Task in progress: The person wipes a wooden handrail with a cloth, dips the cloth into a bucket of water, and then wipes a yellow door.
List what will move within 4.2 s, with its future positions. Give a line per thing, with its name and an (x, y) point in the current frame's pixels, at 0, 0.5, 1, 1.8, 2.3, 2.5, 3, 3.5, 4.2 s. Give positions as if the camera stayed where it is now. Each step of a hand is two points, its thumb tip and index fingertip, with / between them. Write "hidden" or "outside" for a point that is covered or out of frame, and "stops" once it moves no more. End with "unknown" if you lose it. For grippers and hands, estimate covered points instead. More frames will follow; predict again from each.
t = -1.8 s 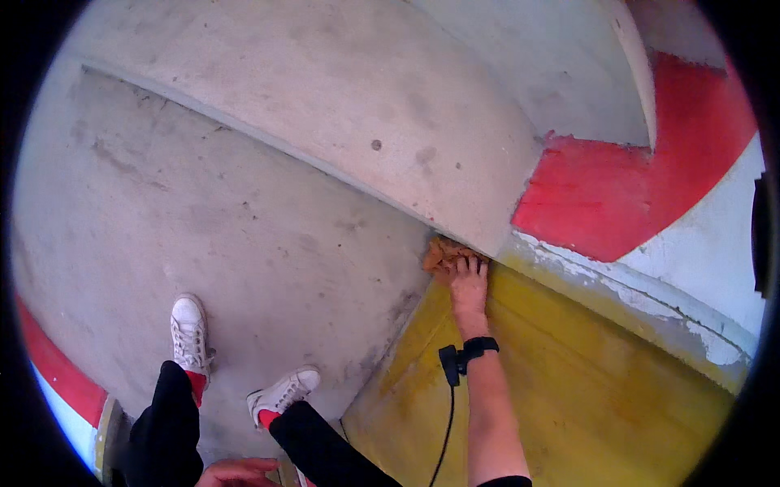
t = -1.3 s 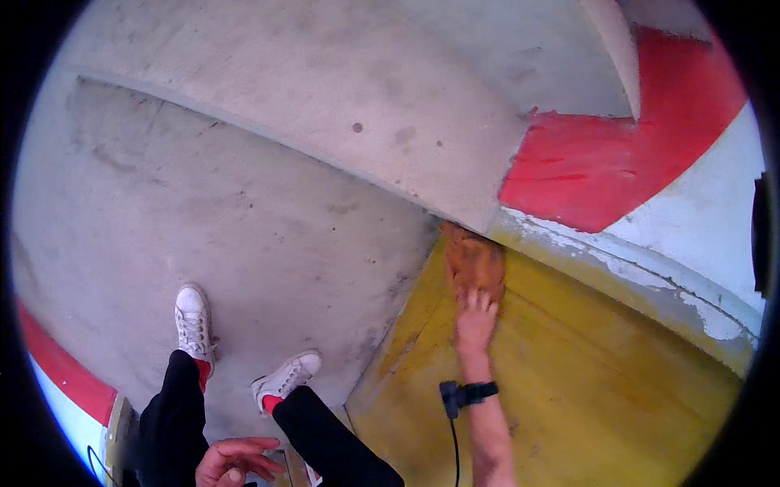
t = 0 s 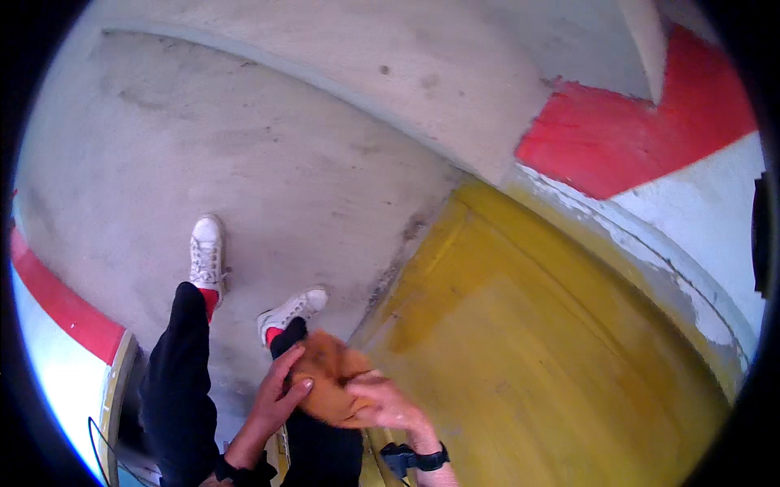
orange cloth: (331, 379) (318, 411) (508, 252) (531, 252) hidden (661, 437) outside outside (381, 474)
left hand: (306, 383)/(304, 360) (292, 391)/(306, 382) (207, 377)/(233, 367) (135, 387)/(153, 374) (199, 459)/(221, 450) (145, 448)/(166, 435) (113, 460)/(129, 443) outside (155, 475)/(173, 459)
right hand: (353, 410)/(347, 391) (325, 416)/(315, 362) (490, 278)/(495, 261) (517, 270)/(521, 256) unknown

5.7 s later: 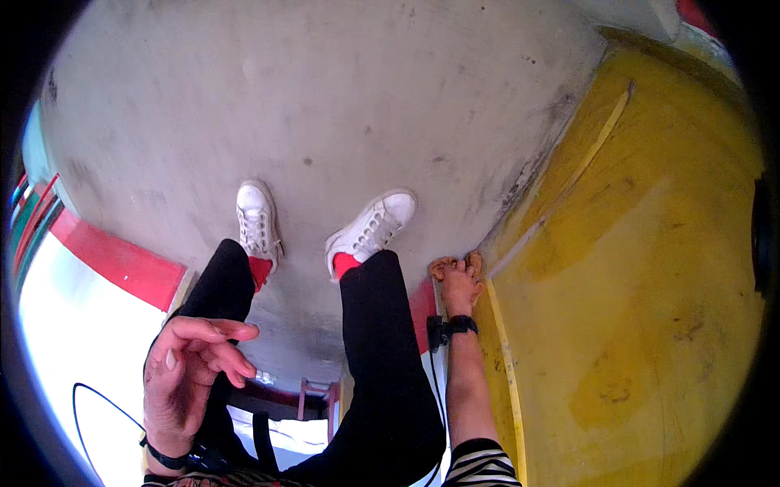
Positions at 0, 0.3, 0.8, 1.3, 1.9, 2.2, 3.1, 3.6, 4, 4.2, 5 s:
orange cloth: (455, 267) (461, 325) (479, 445) (485, 254) (519, 196) (571, 135) (556, 179) (530, 206) (466, 279) (476, 235) (480, 421)
left hand: (165, 344)/(219, 335) (236, 373)/(283, 362) (224, 338)/(270, 336) (154, 320)/(195, 319) (162, 316)/(195, 322) (147, 303)/(178, 307) (142, 298)/(170, 298) (139, 299)/(165, 301) (138, 295)/(168, 297) (137, 290)/(166, 290) (194, 296)/(229, 294)
right hand: (448, 276)/(449, 267) (461, 336)/(464, 322) (476, 458)/(481, 447) (477, 275)/(478, 265) (519, 200)/(523, 187) (553, 163)/(553, 149) (551, 205)/(558, 184) (522, 234)/(531, 222) (458, 285)/(461, 274) (461, 257)/(468, 249) (477, 433)/(480, 427)

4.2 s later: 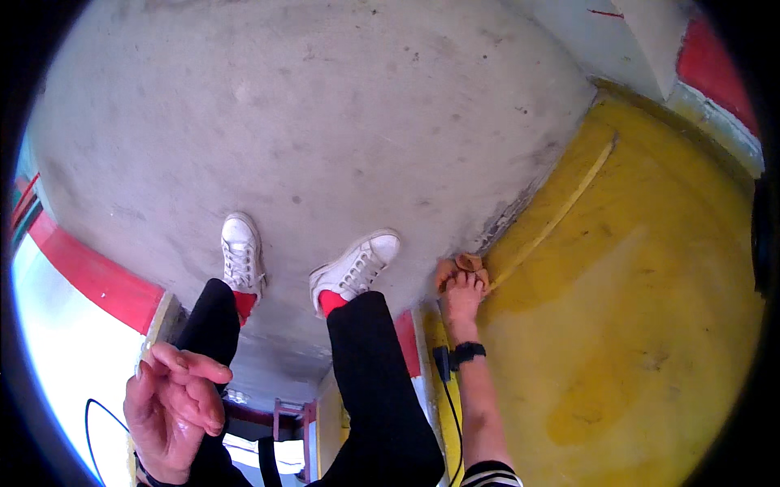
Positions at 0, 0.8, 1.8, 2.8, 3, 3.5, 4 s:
orange cloth: (461, 270) (465, 448) (470, 306) (522, 309) (480, 358) (493, 270) (472, 312)
left hand: (133, 349)/(167, 352) (194, 353)/(232, 352) (201, 361)/(242, 361) (198, 386)/(234, 381) (123, 426)/(144, 411) (179, 446)/(181, 418) (181, 454)/(180, 417)
right hand: (446, 292)/(452, 284) (463, 459)/(465, 453) (467, 318)/(469, 310) (513, 338)/(520, 318) (482, 365)/(486, 351) (486, 300)/(489, 294) (461, 332)/(464, 324)

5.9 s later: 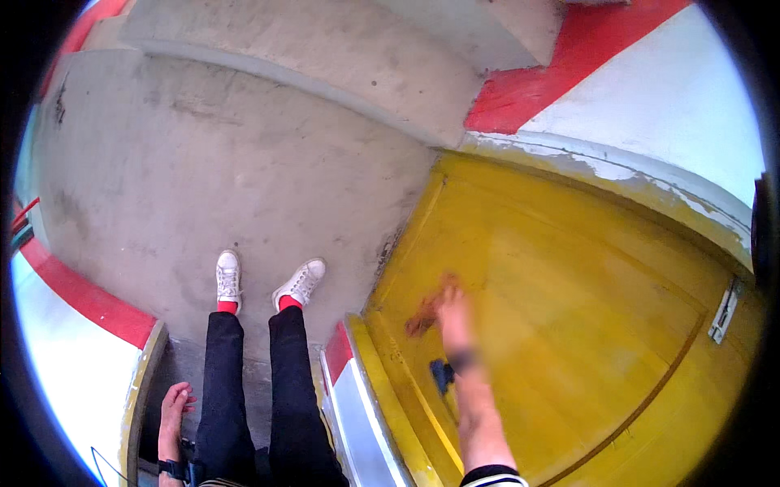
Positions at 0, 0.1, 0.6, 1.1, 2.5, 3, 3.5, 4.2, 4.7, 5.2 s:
orange cloth: (433, 308) (502, 218) (422, 391) (471, 340) (482, 445) (596, 246) (431, 373) (416, 363) (538, 303) (505, 350)
left hand: (184, 392)/(188, 385) (185, 392)/(188, 385) (174, 389)/(178, 382) (165, 381)/(169, 372) (155, 361)/(160, 355) (186, 392)/(189, 382) (204, 400)/(208, 391) (225, 391)/(226, 381) (195, 383)/(199, 375) (205, 378)/(209, 370)
right hand: (447, 307)/(447, 295) (489, 264)/(491, 251) (443, 395)/(443, 391) (472, 372)/(475, 362) (475, 456)/(480, 455) (578, 278)/(579, 267) (449, 376)/(448, 364) (427, 382)/(425, 372) (521, 348)/(519, 338) (511, 374)/(509, 365)

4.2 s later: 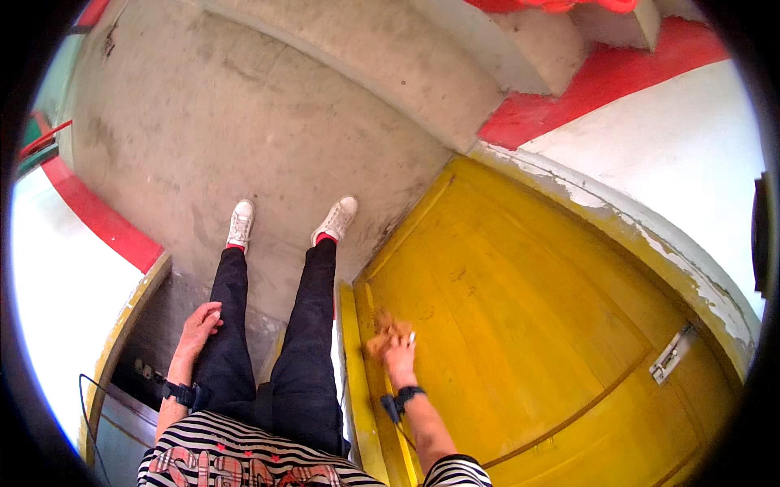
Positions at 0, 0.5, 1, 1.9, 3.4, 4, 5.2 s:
orange cloth: (388, 334) (502, 301) (462, 334) (539, 225) (509, 214) (438, 169) (520, 232)
left hand: (216, 313)/(219, 306) (191, 303)/(196, 298) (202, 299)/(207, 294) (282, 243)/(287, 239) (306, 235)/(308, 231) (318, 206)/(324, 213) (273, 238)/(279, 239)
right hand: (393, 353)/(393, 345) (478, 337)/(478, 328) (464, 358)/(463, 348) (549, 238)/(553, 232) (526, 218)/(518, 212) (440, 176)/(440, 172) (504, 266)/(505, 256)

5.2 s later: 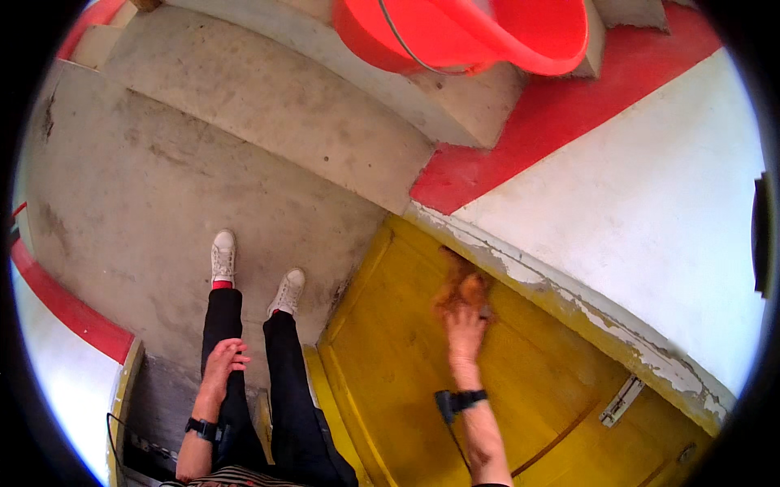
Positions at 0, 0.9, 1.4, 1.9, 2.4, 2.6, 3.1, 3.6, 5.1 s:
orange cloth: (464, 290) (394, 241) (425, 270) (516, 377) (403, 469) (459, 417) (439, 461) outside hidden
left hand: (232, 344)/(238, 341) (224, 348)/(231, 345) (225, 344)/(232, 339) (182, 339)/(188, 334) (122, 324)/(129, 322) (118, 322)/(125, 316) (128, 371)/(132, 363) (120, 395)/(123, 387) (123, 358)/(142, 332)
right hand: (453, 325)/(454, 315) (390, 259)/(393, 251) (421, 287)/(432, 275) (509, 410)/(510, 398) (416, 472)/(418, 470) (475, 431)/(480, 425) (437, 474)/(442, 471) outside unknown

